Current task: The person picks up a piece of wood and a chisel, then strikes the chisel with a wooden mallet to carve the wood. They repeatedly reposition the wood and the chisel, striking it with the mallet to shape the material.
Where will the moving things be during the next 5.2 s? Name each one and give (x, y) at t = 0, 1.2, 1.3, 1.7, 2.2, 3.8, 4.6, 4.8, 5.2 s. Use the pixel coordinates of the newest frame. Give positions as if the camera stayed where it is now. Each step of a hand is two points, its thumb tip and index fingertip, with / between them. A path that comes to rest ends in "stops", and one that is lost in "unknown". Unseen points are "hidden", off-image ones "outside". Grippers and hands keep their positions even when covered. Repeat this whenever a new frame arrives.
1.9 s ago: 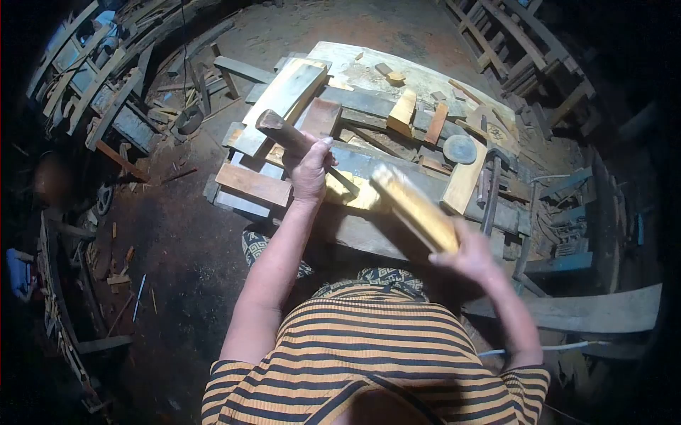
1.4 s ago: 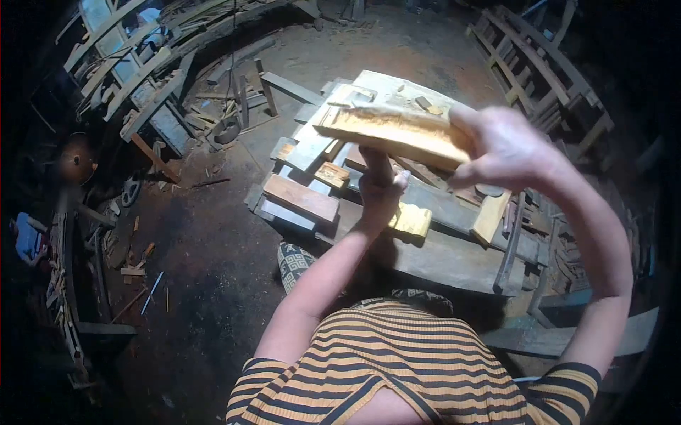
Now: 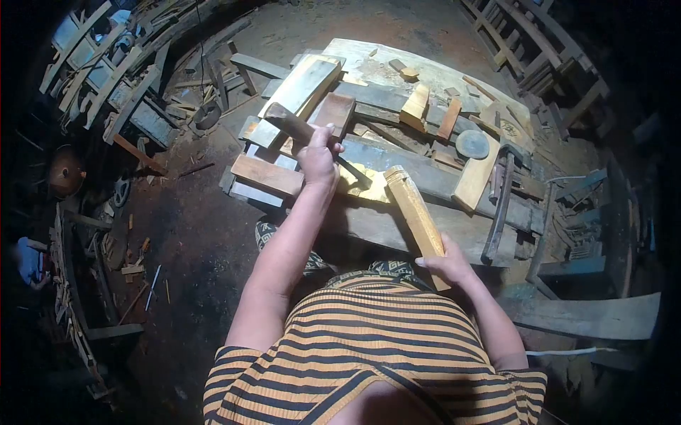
chisel with dark wooden handle: (312, 140) (424, 212) (424, 212) (424, 211) (419, 182) (424, 174) (299, 142) stops
long wooden mallet stick: (417, 223) (423, 229) (426, 235) (427, 238) (428, 234) (489, 179) (421, 214) stops
left hand: (329, 125)/(323, 130) (439, 206)/(429, 200) (441, 206)/(429, 202) (438, 203)/(427, 200) (433, 182)/(422, 172) (438, 176)/(431, 165) (318, 126)/(310, 136) (325, 125)/(316, 133) (325, 126)/(316, 133)
right hand: (419, 261)/(429, 244) (421, 264)/(423, 242) (421, 262)/(422, 240) (421, 261)/(423, 241) (427, 257)/(429, 239) (496, 241)/(514, 203) (421, 256)/(436, 239) stops

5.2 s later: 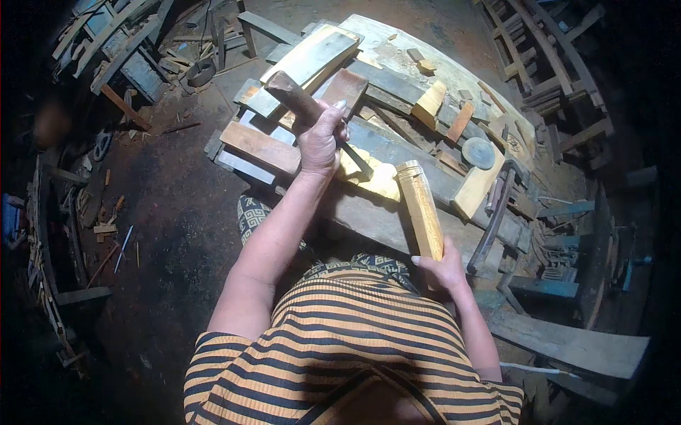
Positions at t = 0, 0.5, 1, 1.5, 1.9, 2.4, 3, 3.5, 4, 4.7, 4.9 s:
chisel with dark wooden handle: (315, 117) (327, 114) (343, 119) (347, 116) (348, 117) (350, 119) (320, 121) (309, 128) (361, 132) (446, 188) (444, 184)
long wooden mallet stick: (421, 215) (427, 206) (341, 74) (283, 27) (360, 32) (439, 61) (419, 214) (418, 215) (418, 213) (572, 261) (517, 210)
left hand: (344, 106)/(332, 112) (356, 109)/(346, 117) (375, 123)/(364, 126) (375, 120)/(366, 125) (377, 122)/(369, 128) (381, 125)/(371, 130) (346, 112)/(338, 116) (309, 101)/(310, 112) (397, 133)/(387, 143) (455, 190)/(450, 175) (453, 186)/(451, 171)
right hand: (416, 258)/(433, 244) (431, 252)/(449, 228) (425, 126)/(428, 85) (375, 87)/(373, 35) (369, 89)/(363, 30) (450, 115)/(445, 79) (414, 255)/(430, 238) (413, 256)/(427, 243) (413, 257)/(427, 240) (505, 277)/(533, 238) (491, 279)/(519, 239)

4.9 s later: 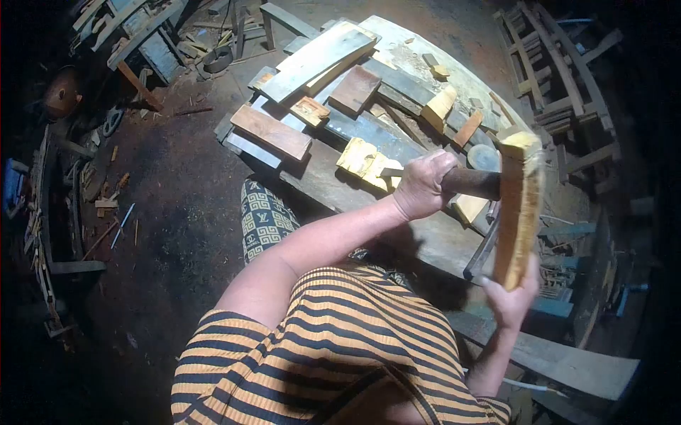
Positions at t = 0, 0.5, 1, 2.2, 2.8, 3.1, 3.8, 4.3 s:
chisel with dark wooden handle: (447, 180) (450, 182) (447, 177) (403, 165) (322, 113) (321, 112) (339, 106) (339, 109)
long wooden mallet stick: (517, 212) (594, 287) (516, 219) (424, 222) (423, 215) (423, 215) (345, 67) (315, 55)
left hand: (456, 183)/(454, 167) (462, 189)/(458, 174) (459, 181)/(458, 168) (429, 179)/(420, 160) (347, 104)/(336, 108) (345, 100)/(335, 107) (370, 110)/(358, 116) (371, 113)/(359, 118)
right hand: (487, 280)/(517, 242) (540, 300)/(565, 268) (485, 276)/(512, 246) (411, 255)/(426, 241) (412, 254)/(428, 240) (411, 255)/(428, 239) (398, 115)/(408, 76) (380, 85)/(385, 40)

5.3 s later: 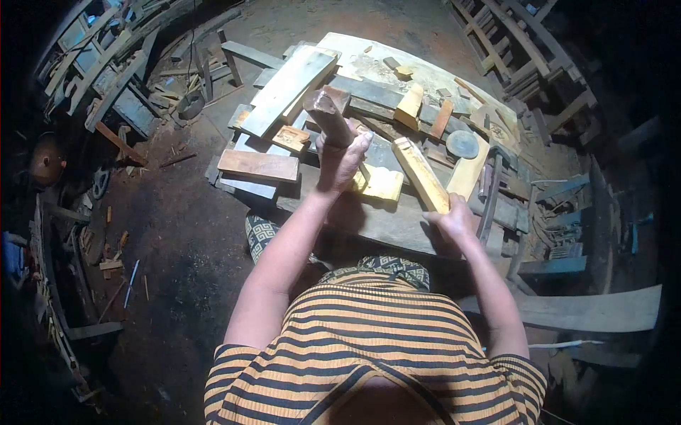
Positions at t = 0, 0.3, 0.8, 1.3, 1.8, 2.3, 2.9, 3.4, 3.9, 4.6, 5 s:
chisel with dark wooden handle: (336, 132) (332, 135) (312, 150) (308, 167) (331, 168) (349, 172) (350, 169) (333, 158) (434, 209) (429, 201) (427, 185)
long wooden mallet stick: (422, 178) (416, 175) (426, 187) (426, 187) (426, 187) (426, 187) (426, 187) (426, 187) (418, 173) (415, 172) (413, 166)
left hand: (369, 134)/(359, 140) (367, 136)/(355, 140) (323, 135)/(315, 136) (310, 146)/(309, 154) (368, 174)/(356, 169) (354, 193)/(348, 174) (354, 190)/(347, 172) (354, 182)/(348, 165) (445, 214)/(445, 194) (438, 203)/(436, 187) (438, 188)/(428, 176)
right hand: (426, 218)/(447, 204) (412, 206)/(434, 175) (380, 202)/(399, 168) (380, 202)/(399, 168) (381, 203)/(398, 168) (372, 194)/(374, 183) (369, 188)/(372, 178) (393, 230)/(395, 222) (421, 221)/(438, 191) (418, 214)/(429, 192) (420, 215)/(441, 191)

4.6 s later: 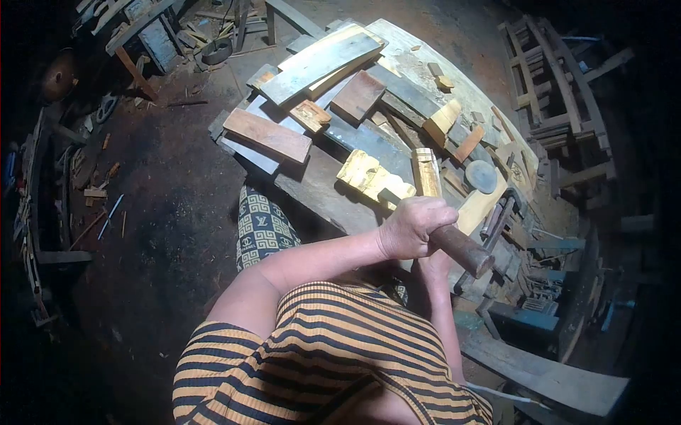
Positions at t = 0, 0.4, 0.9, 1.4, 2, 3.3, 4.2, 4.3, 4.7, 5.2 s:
chisel with dark wooden handle: (441, 234) (444, 217) (447, 221) (446, 217) (446, 216) (326, 131) (338, 122) (342, 121) (359, 125) (360, 122)
long wooden mallet stick: (429, 191) (428, 184) (584, 314) (511, 262) (573, 332) (414, 235) (455, 179) (525, 109) (354, 12) (483, 18)
left hand: (449, 238)/(453, 222) (453, 224)/(449, 208) (454, 227)/(455, 213) (454, 226)/(458, 211) (454, 227)/(454, 211) (360, 129)/(348, 126) (370, 128)/(359, 130) (376, 132)/(364, 133) (391, 143)/(379, 142) (391, 142)/(380, 145)
right hand: (419, 235)/(436, 217) (421, 236)/(449, 218) (508, 326)/(536, 288) (486, 327)/(518, 292) (489, 322)/(530, 294) (401, 284)/(422, 269) (454, 254)/(478, 215) (503, 213)/(533, 141) (445, 114)/(445, 45) (438, 113)/(425, 30)

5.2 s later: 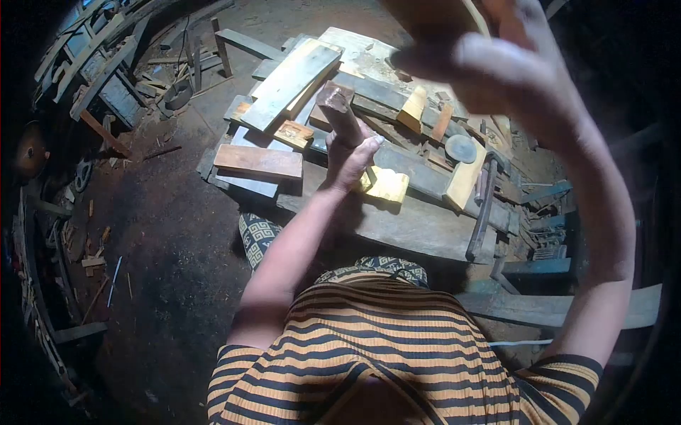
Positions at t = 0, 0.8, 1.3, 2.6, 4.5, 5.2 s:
chisel with dark wooden handle: (347, 127) (337, 138) (317, 158) (446, 205) (442, 188) (441, 187)
long wooden mallet stick: (442, 21) (424, 155) (411, 172) (411, 160) (500, 213) (500, 210)
left hand: (379, 139)/(370, 143) (370, 140)/(361, 145) (325, 138)/(322, 146) (452, 208)/(447, 196) (449, 190)/(454, 182) (445, 190)/(450, 181)
right hand: (429, 106)/(401, 42) (428, 201)/(437, 176) (400, 208)/(411, 192) (429, 199)/(421, 199) (479, 269)/(499, 239) (487, 266)/(504, 237)

